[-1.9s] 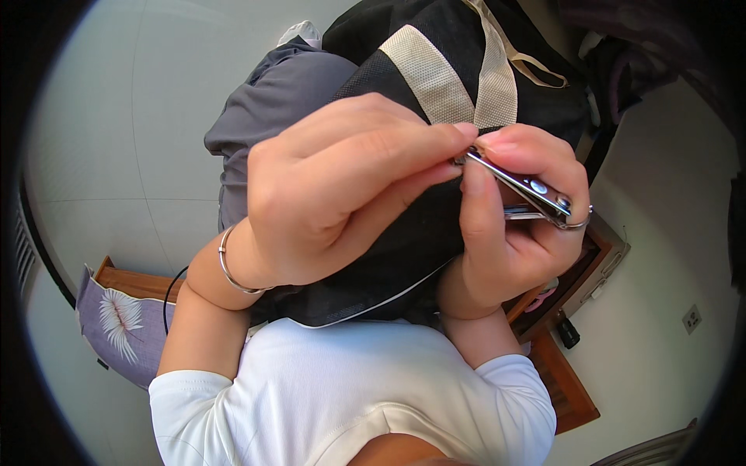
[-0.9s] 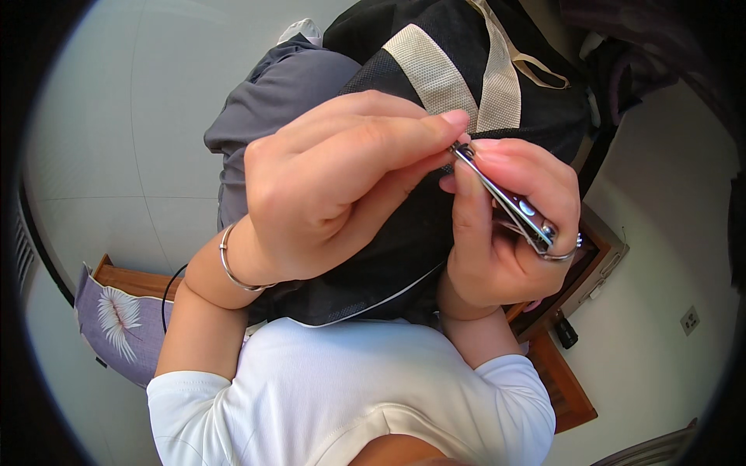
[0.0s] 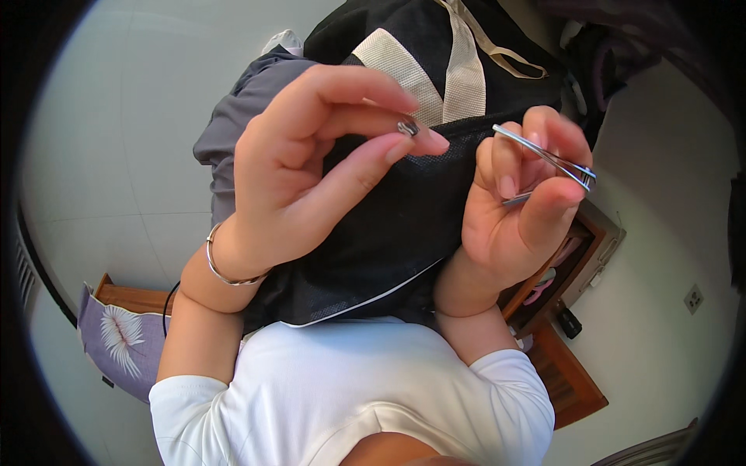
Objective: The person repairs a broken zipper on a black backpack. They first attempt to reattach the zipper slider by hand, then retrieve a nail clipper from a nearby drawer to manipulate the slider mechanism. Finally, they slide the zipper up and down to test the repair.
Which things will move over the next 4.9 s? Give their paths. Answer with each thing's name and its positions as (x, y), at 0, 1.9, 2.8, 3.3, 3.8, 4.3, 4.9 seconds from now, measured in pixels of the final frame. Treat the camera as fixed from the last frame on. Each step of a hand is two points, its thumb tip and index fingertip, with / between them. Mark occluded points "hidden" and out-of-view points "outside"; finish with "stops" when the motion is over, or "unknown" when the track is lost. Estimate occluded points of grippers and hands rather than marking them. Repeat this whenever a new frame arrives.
silver nail clipper: (545, 160) (487, 122) (486, 128) (481, 114) (459, 161) (559, 211) (521, 195)
small metal zipper slider: (407, 128) (428, 155) (428, 166) (418, 131) (411, 135) (432, 165) (434, 181)
left hand: (383, 141)/(403, 100) (390, 172)/(398, 151) (397, 175)/(396, 158) (390, 148)/(402, 125) (385, 151)/(399, 117) (410, 173)/(428, 151) (417, 191)/(434, 165)
right hand: (573, 214)/(546, 121) (433, 163)/(447, 156) (422, 178)/(444, 164) (499, 187)/(490, 143) (435, 163)/(490, 148) (545, 241)/(549, 198) (468, 210)/(536, 148)

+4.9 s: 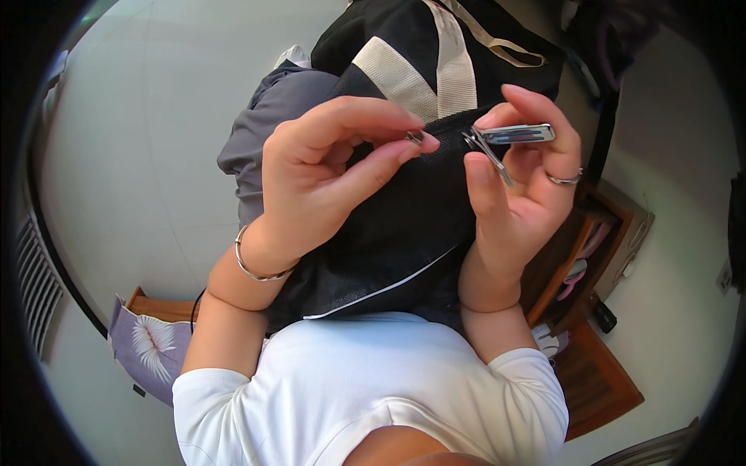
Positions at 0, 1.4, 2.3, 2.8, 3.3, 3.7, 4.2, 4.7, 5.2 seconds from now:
silver nail clipper: (501, 140) (453, 170) (457, 169) (459, 166) (478, 163) (487, 163) (484, 173) (470, 163) (465, 173)
small metal zipper slider: (415, 139) (418, 143) (422, 148) (419, 148) (432, 149) (438, 179) (441, 207) (430, 199) (406, 149)
left hand: (401, 151)/(410, 122) (393, 157)/(402, 133) (397, 161)/(403, 137) (396, 159)/(401, 139) (407, 157)/(424, 142) (422, 191)/(419, 180) (421, 230)/(414, 212) (411, 212)/(404, 210) (382, 161)/(399, 169)
right hand: (450, 160)/(508, 93) (421, 213)/(480, 100) (414, 196)/(475, 125) (418, 190)/(471, 125) (440, 187)/(496, 132) (482, 174)/(488, 110) (495, 173)/(463, 128) (484, 164)/(447, 114) (441, 202)/(505, 105)

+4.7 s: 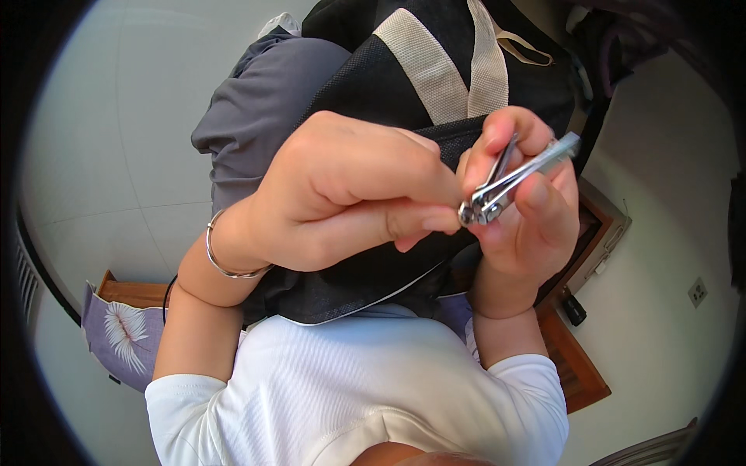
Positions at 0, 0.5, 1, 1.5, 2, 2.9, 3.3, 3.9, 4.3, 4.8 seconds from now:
silver nail clipper: (515, 178) (521, 197) (516, 207) (508, 195) (517, 199) (496, 195) (499, 206) (511, 216) (514, 192) (507, 172)
small metal zipper slider: (466, 213) (450, 153) (455, 173) (446, 162) (451, 170) (444, 166) (448, 173) (463, 210) (463, 198) (459, 173)
left hand: (446, 228)/(432, 221) (423, 166)/(434, 174) (437, 188)/(437, 196) (422, 176)/(413, 181) (431, 190)/(403, 188) (423, 176)/(405, 174) (412, 181)/(396, 184) (419, 211)/(395, 204) (417, 209)/(396, 202) (424, 192)/(397, 196)
right hand: (539, 187)/(488, 115) (489, 224)/(574, 130) (469, 249)/(570, 157) (458, 234)/(550, 137) (493, 219)/(551, 105) (458, 221)/(526, 162) (458, 226)/(518, 168) (493, 249)/(520, 168) (512, 222)/(509, 157) (497, 191)/(491, 142)

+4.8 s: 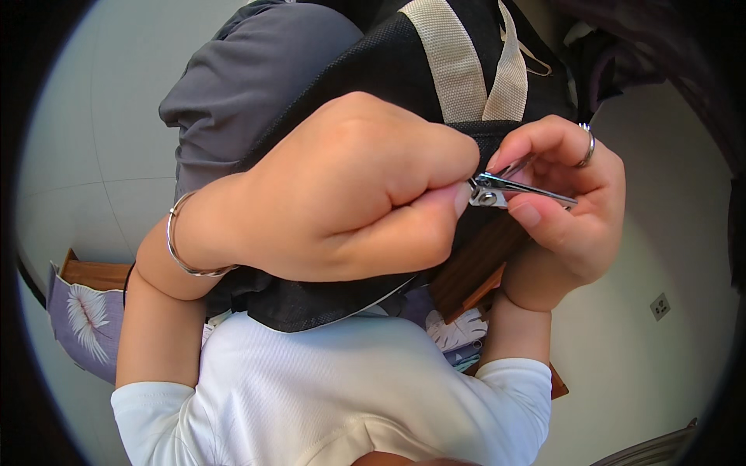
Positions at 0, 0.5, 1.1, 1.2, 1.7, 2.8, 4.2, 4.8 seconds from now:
silver nail clipper: (515, 189) (507, 206) (503, 242) (504, 242) (508, 239) (512, 250) (498, 199) (507, 212)
small metal zipper slider: (472, 186) (465, 205) hidden hidden hidden (472, 252) (461, 189) (461, 213)
left hand: (431, 202)/(398, 203) (402, 206)/(396, 199) (419, 228)/(396, 224) (418, 231)/(400, 226) (409, 227)/(409, 219) (404, 241)/(406, 232) (445, 180)/(415, 243) (466, 171)/(447, 214)
right hand: (508, 210)/(498, 152) (486, 230)/(508, 171) (462, 262)/(498, 202) (461, 266)/(499, 202) (460, 263)/(513, 205) (464, 275)/(503, 227) (527, 201)/(470, 183) (537, 216)/(478, 189)

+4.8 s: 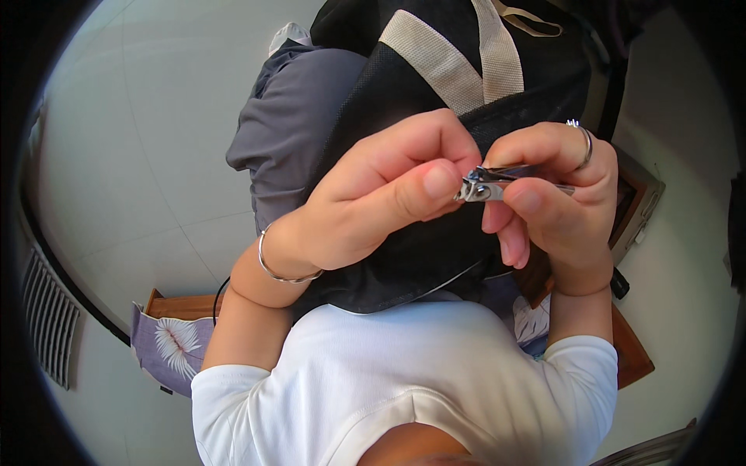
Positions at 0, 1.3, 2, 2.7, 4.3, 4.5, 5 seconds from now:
silver nail clipper: (499, 183) (490, 162) (499, 201) (499, 191) (489, 181) (500, 172) (517, 216)
small metal zipper slider: (460, 192) (413, 178) (432, 195) (436, 199) (411, 178) (411, 163) (413, 179)
left hand: (444, 161)/(458, 195) (382, 148)/(392, 207) (417, 181)/(399, 205) (423, 176)/(421, 209) (381, 134)/(392, 205) (375, 132)/(386, 201) (373, 154)/(392, 209)
right hand: (511, 180)/(480, 170) (523, 208)/(492, 149) (521, 240)/(482, 154) (524, 179)/(462, 156) (463, 151)/(439, 181) (492, 133)/(451, 170) (511, 202)/(461, 185)

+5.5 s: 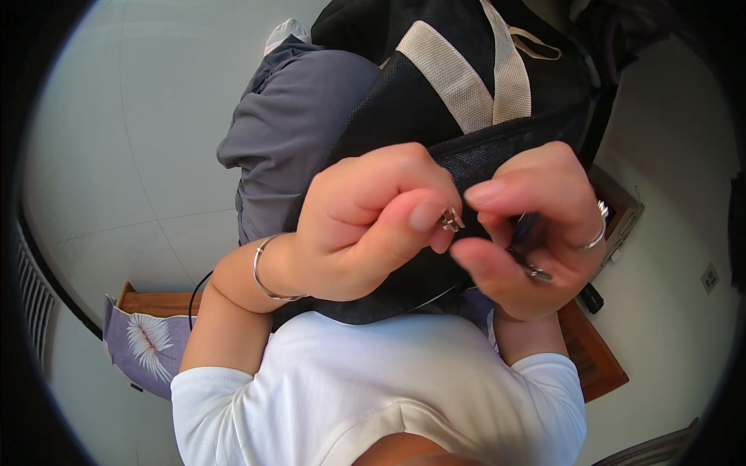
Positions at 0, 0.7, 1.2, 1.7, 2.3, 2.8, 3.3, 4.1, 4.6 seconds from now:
silver nail clipper: (528, 263) (526, 274) (524, 266) (558, 233) (599, 220) (595, 246) (615, 278) hidden hidden
small metal zipper slider: (451, 220) (461, 215) (452, 214) (438, 214) (430, 154) (381, 110) (518, 236) (452, 334) (487, 274)
left hand: (428, 205)/(445, 231) (444, 224)/(455, 217) (432, 222)/(440, 222) (416, 232)/(432, 225) (423, 159)/(434, 156) (368, 117)/(384, 117) (508, 247)/(520, 236) (425, 326)/(446, 336) (352, 305)/(337, 292)
right hand: (448, 239)/(481, 206) (448, 225)/(486, 223) (445, 218)/(492, 230) (632, 212)/(573, 185) (608, 217)/(609, 214) (596, 247)/(598, 247) (632, 219)/(642, 215) (458, 333)/(472, 335) (490, 281)/(501, 273)

